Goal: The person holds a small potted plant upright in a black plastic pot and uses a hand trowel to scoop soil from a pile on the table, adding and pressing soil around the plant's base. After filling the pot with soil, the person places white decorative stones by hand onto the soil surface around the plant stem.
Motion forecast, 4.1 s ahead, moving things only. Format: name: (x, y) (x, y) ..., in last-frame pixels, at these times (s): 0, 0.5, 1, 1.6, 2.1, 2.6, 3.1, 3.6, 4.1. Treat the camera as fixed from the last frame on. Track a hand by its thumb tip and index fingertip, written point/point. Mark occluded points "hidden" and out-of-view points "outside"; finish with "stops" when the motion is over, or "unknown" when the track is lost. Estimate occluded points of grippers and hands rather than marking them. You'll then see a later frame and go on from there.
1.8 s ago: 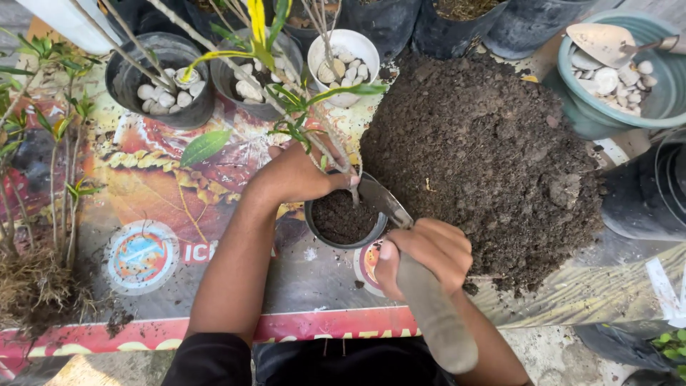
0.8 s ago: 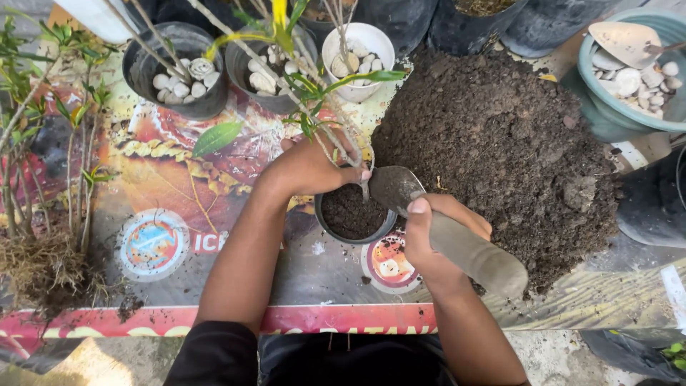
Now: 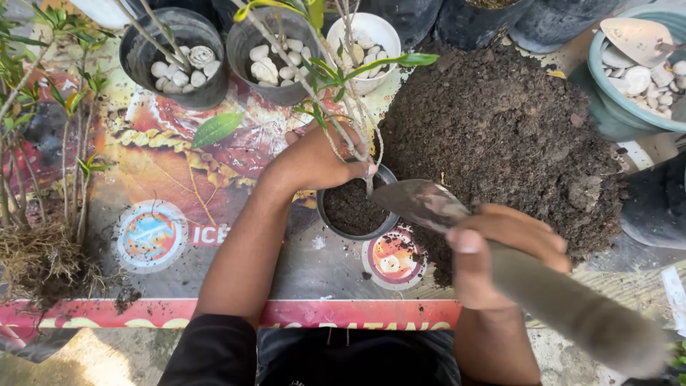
left hand: (370, 175)/(357, 156) (371, 176)/(358, 156) (370, 175)/(358, 156) (353, 196)/(352, 155) (327, 202)/(333, 157) (331, 203)/(336, 159) (335, 205)/(339, 160) (339, 209)/(341, 161) (345, 209)/(343, 166)
right hand: (466, 215)/(458, 223) (430, 190)/(429, 205) (441, 174)/(444, 185) (625, 226)/(610, 231) (565, 181)/(544, 199) (583, 179)/(559, 195) (623, 193)/(582, 208) (514, 151)/(499, 170) (453, 176)/(450, 190)

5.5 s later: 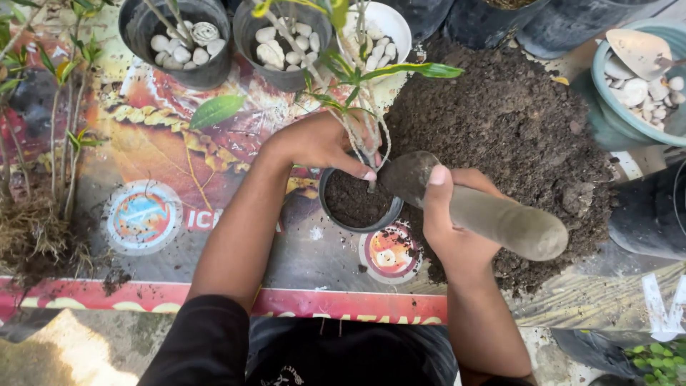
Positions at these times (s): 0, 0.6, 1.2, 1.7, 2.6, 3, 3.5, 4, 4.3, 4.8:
right hand: (443, 176)/(440, 192) (465, 205)/(455, 215) (436, 236)/(441, 232) (443, 215)/(446, 218) (415, 211)/(422, 217) (435, 210)/(434, 215) (413, 231)/(415, 228) (434, 227)/(431, 230) (431, 209)/(432, 218) (423, 217)/(419, 219)

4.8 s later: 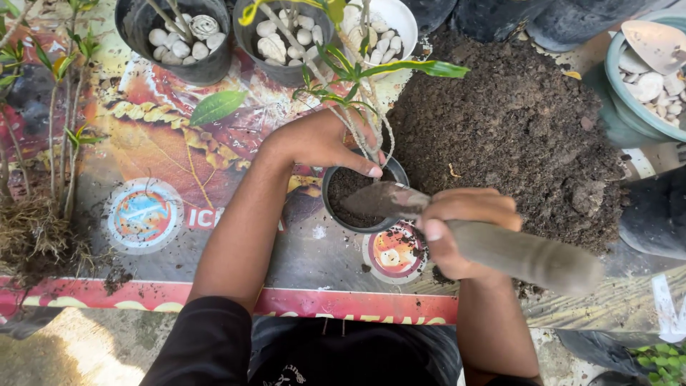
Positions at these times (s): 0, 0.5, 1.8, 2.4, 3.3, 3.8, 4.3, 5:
right hand: (433, 216)/(428, 217) (436, 219)/(427, 226) (411, 237)/(412, 239) (410, 255)/(407, 249) (333, 270)/(351, 267) (469, 269)/(457, 258) (439, 222)/(436, 217) (486, 143)/(470, 158)

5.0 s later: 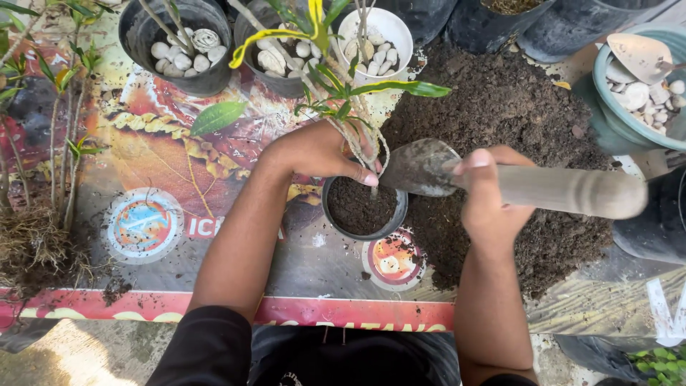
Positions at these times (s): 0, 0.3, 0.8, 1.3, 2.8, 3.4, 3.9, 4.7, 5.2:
right hand: (480, 155)/(466, 169) (463, 108)/(456, 129) (439, 173)/(443, 186) (436, 210)/(440, 213) (563, 213)/(538, 228) (590, 198)/(562, 209) (640, 219)/(589, 231) (450, 221)/(451, 217) (445, 210)/(445, 213)

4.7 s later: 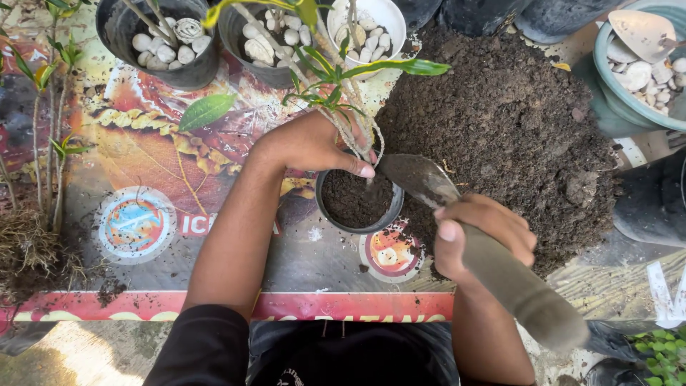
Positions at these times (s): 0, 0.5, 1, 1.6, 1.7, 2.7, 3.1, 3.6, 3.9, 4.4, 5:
right hand: (448, 214)/(449, 208) (443, 202)/(442, 204) (465, 182)/(457, 185) (604, 201)/(572, 217) (556, 203)/(532, 222) (598, 187)/(568, 204) (588, 197)/(545, 217) (391, 270)/(398, 252) (383, 268)/(392, 257) (400, 284)/(399, 271) (412, 275)/(417, 262)

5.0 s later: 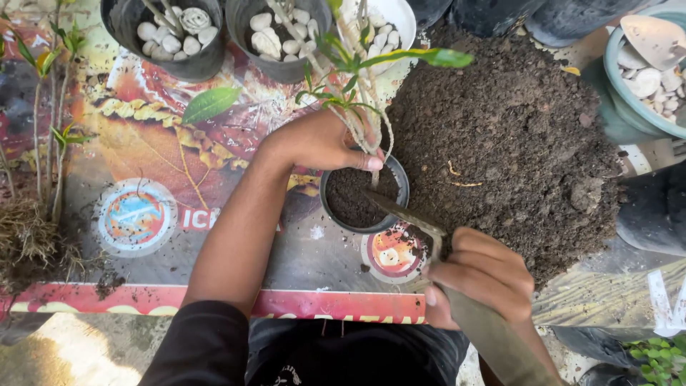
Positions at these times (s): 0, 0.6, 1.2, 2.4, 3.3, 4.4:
right hand: (421, 271)/(426, 259) (348, 283)/(363, 273) (340, 298)/(355, 286) (477, 244)/(470, 238) (467, 199)/(459, 210) (453, 180)/(443, 194)

